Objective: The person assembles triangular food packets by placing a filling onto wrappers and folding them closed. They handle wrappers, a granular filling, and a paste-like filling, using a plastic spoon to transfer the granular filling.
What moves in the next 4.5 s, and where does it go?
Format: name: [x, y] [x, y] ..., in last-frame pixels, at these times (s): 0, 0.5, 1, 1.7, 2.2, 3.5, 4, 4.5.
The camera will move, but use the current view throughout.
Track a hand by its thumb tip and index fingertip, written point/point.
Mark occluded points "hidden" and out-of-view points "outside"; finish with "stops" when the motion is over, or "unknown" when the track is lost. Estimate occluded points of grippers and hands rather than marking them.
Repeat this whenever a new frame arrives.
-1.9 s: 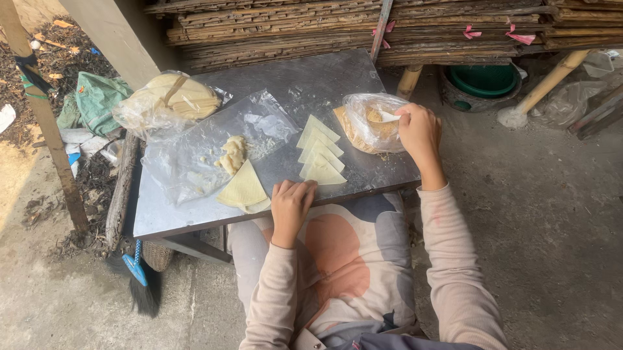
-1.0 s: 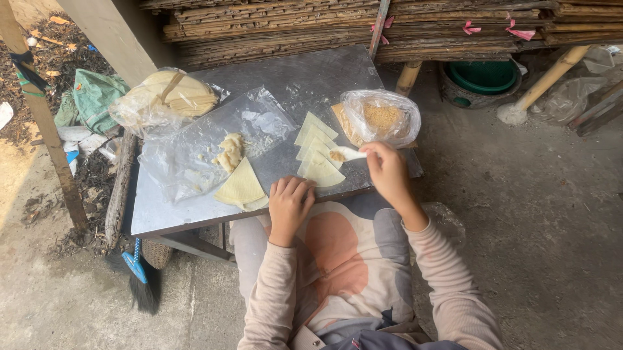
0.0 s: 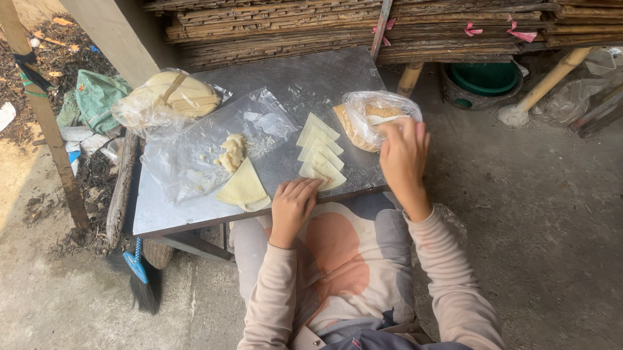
pale triangular wrapper: [325, 176] [323, 175] [322, 170] [323, 168] [323, 168] [321, 169] [324, 166] [324, 163]
left hand: [314, 190]/[320, 179] [315, 191]/[319, 183] [315, 194]/[323, 180] [325, 183]/[321, 177] [322, 170]/[318, 165] [318, 173]/[320, 168] [320, 167]/[318, 169] [315, 168]/[318, 166]
right hand: [387, 138]/[383, 130] [340, 190]/[327, 180] [330, 189]/[329, 182] [333, 175]/[333, 173] [329, 168]/[332, 166] [326, 168]/[326, 166] stops

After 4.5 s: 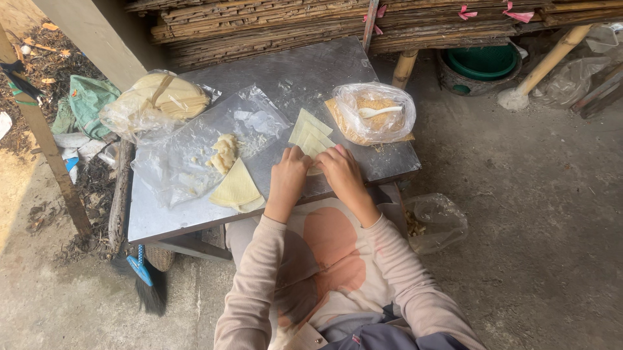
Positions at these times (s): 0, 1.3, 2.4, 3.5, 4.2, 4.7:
pale triangular wrapper: [313, 160] [311, 153] [309, 147] [311, 144] [321, 132] [453, 192]
left hand: [306, 166]/[308, 164] [310, 158]/[309, 157] [307, 159]/[305, 144] [308, 157]/[297, 135] [307, 159]/[295, 135] [321, 175]/[317, 170]
right hand: [320, 165]/[318, 160] [318, 154]/[314, 150] [313, 150]/[310, 140] [312, 150]/[314, 139] [325, 133]/[328, 123] [462, 189]/[465, 181]

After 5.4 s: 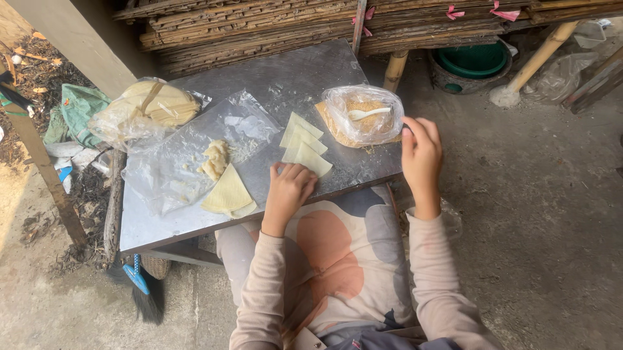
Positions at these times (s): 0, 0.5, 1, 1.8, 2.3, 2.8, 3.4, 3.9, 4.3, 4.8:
white plastic spoon: [368, 113] [361, 106] [375, 104] [333, 176] [337, 172] [375, 108] [366, 112] stops
pale triangular wrapper: [311, 161] [314, 172] stops
left hand: [313, 181]/[311, 179] [308, 193]/[304, 183] [309, 189]/[306, 187] [311, 194]/[311, 190] [312, 193]/[311, 190] [312, 195]/[315, 186] [317, 197]/[317, 183] [317, 197]/[317, 185] [319, 194]/[315, 183] [320, 190]/[316, 181]
right hand: [406, 135]/[405, 122] [377, 103]/[374, 102] [395, 103]/[391, 101] [357, 176]/[351, 173] [359, 176]/[354, 170] [397, 112]/[393, 106] [339, 185]/[338, 177] [331, 189]/[326, 180] [324, 197]/[324, 181] [328, 196]/[325, 182]

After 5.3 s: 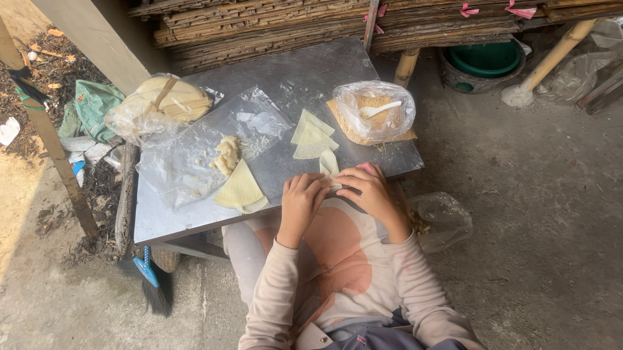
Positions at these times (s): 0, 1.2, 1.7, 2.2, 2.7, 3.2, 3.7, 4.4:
left hand: [328, 188]/[323, 183] [331, 183]/[329, 178] [329, 175]/[328, 168] [328, 174]/[328, 170] [326, 175]/[329, 166] [327, 171]/[328, 165] [324, 170]/[325, 162] [324, 171]/[326, 158]
right hand: [337, 194]/[336, 180] [336, 175]/[338, 172] [333, 171]/[336, 171] [333, 172]/[334, 169] [333, 170]/[333, 166] [332, 168]/[332, 163] [329, 164]/[329, 159] [330, 164]/[330, 156]

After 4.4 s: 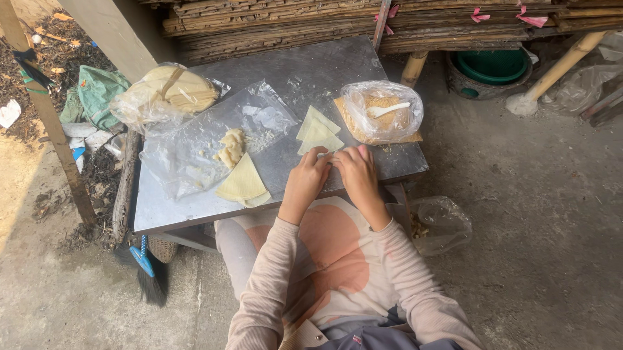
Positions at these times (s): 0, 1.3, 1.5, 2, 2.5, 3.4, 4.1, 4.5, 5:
white plastic spoon: [387, 109] [387, 109] [387, 109] [387, 109] [387, 109] [387, 109] [371, 119] [390, 107] [351, 170]
pale triangular wrapper: [330, 157] [330, 158] [330, 158] [334, 159] [440, 173] hidden hidden hidden hidden
pale triangular wrapper: [320, 140] [320, 140] [320, 140] [320, 140] [316, 126] [318, 139] [337, 168] [334, 168] [332, 172]
left hand: [328, 168]/[331, 155] [326, 168]/[331, 159] [326, 167]/[332, 154] [327, 161]/[326, 154] [312, 142]/[306, 130] [311, 152]/[310, 151] [336, 179]/[333, 172] [329, 186]/[325, 183] [325, 190]/[321, 189]
right hand: [335, 161]/[335, 154] [336, 163]/[335, 153] [336, 159]/[336, 152] [349, 166]/[352, 144] [441, 180]/[444, 168] [407, 120]/[411, 103] [385, 114]/[380, 112] [412, 110]/[409, 107] [376, 170]/[371, 169]

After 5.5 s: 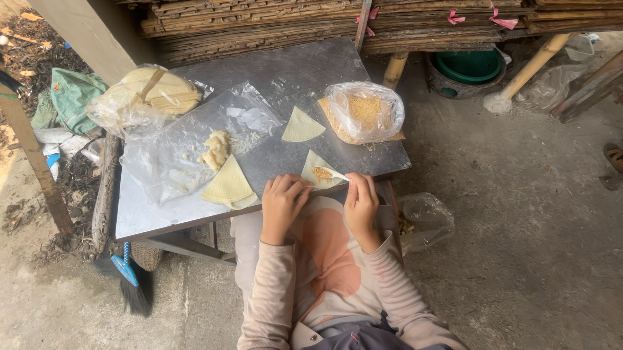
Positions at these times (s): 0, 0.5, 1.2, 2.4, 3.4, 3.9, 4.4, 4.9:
white plastic spoon: [331, 174] [336, 171] [370, 109] stops
left hand: [309, 188]/[307, 185] [309, 187]/[307, 182] [316, 189]/[320, 179] [314, 186]/[313, 181] [316, 175]/[317, 171] [315, 173]/[314, 169] [314, 169]/[312, 167] [312, 168]/[310, 165]
right hand: [353, 179]/[350, 173] [354, 177]/[351, 173] [383, 122]/[407, 99] [322, 190]/[322, 181] [322, 176]/[323, 173] [320, 173]/[322, 170] [317, 170]/[319, 167] [317, 168]/[317, 165]

